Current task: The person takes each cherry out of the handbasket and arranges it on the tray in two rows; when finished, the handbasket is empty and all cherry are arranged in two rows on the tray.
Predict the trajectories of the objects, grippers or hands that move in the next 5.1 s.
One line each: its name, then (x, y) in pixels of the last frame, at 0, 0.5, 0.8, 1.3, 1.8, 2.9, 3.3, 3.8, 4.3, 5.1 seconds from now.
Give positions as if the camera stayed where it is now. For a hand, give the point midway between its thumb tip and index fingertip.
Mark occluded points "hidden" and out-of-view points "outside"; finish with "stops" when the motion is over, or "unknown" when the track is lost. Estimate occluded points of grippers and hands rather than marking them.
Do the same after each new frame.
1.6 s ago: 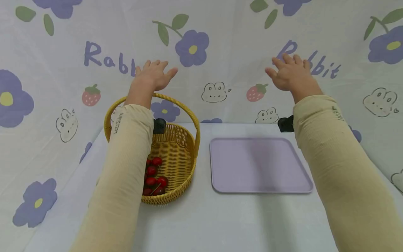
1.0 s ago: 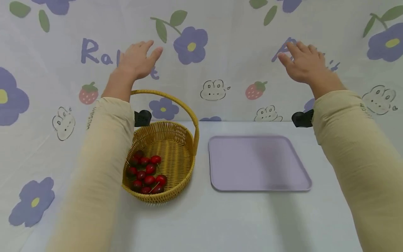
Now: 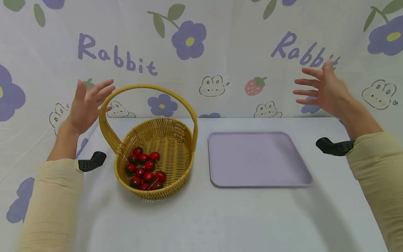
yellow wicker handbasket: (155, 153) (155, 153) (155, 153) (155, 153) (166, 153) stops
left hand: (114, 84) (134, 126) (141, 138) (144, 141) (152, 139) stops
right hand: (305, 70) (286, 96) (269, 112) (241, 126) (219, 129) (201, 146) (179, 143) (173, 139) (173, 141) (167, 151)

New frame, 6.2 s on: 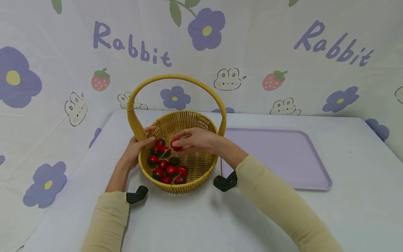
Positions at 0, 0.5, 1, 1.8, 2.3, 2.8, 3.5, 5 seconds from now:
red cherry with stem: (177, 144) (186, 147) (201, 153) (243, 123) (239, 134) (235, 139) stops
right hand: (180, 141) (190, 144) (204, 149) (244, 121) (239, 131) (236, 136) (235, 136) (240, 133)

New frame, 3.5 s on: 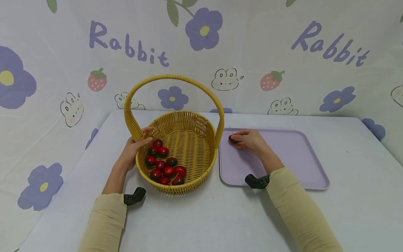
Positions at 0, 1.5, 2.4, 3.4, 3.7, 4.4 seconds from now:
right hand: (233, 136) (238, 133) (250, 118) (230, 127) (214, 139) (189, 145)

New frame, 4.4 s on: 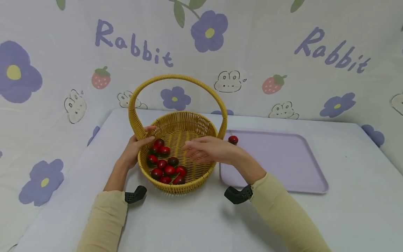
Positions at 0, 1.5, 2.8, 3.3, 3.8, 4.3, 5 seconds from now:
red cherry with stem: (181, 172) (180, 173) (177, 157) (188, 150) (204, 149) (220, 145) (246, 126)
right hand: (191, 145) (185, 166) (181, 153) (190, 148) (206, 148) (221, 143) (247, 125)

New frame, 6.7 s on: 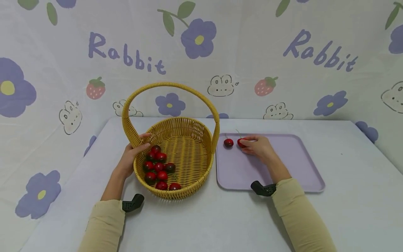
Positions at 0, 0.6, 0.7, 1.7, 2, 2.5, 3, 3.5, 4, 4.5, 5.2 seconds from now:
right hand: (241, 140) (241, 139) (241, 139) (241, 138) (243, 137) (254, 129) (258, 119) (257, 110) (248, 111) (231, 121) (198, 140)

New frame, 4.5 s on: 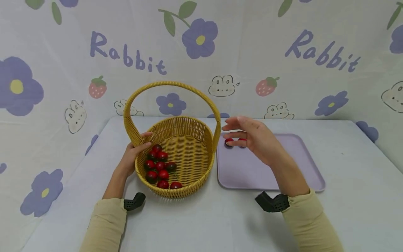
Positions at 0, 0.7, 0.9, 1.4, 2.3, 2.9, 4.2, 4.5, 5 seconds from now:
right hand: (231, 122) (198, 141) (189, 146) (181, 158) (177, 175) (179, 179) (176, 181) stops

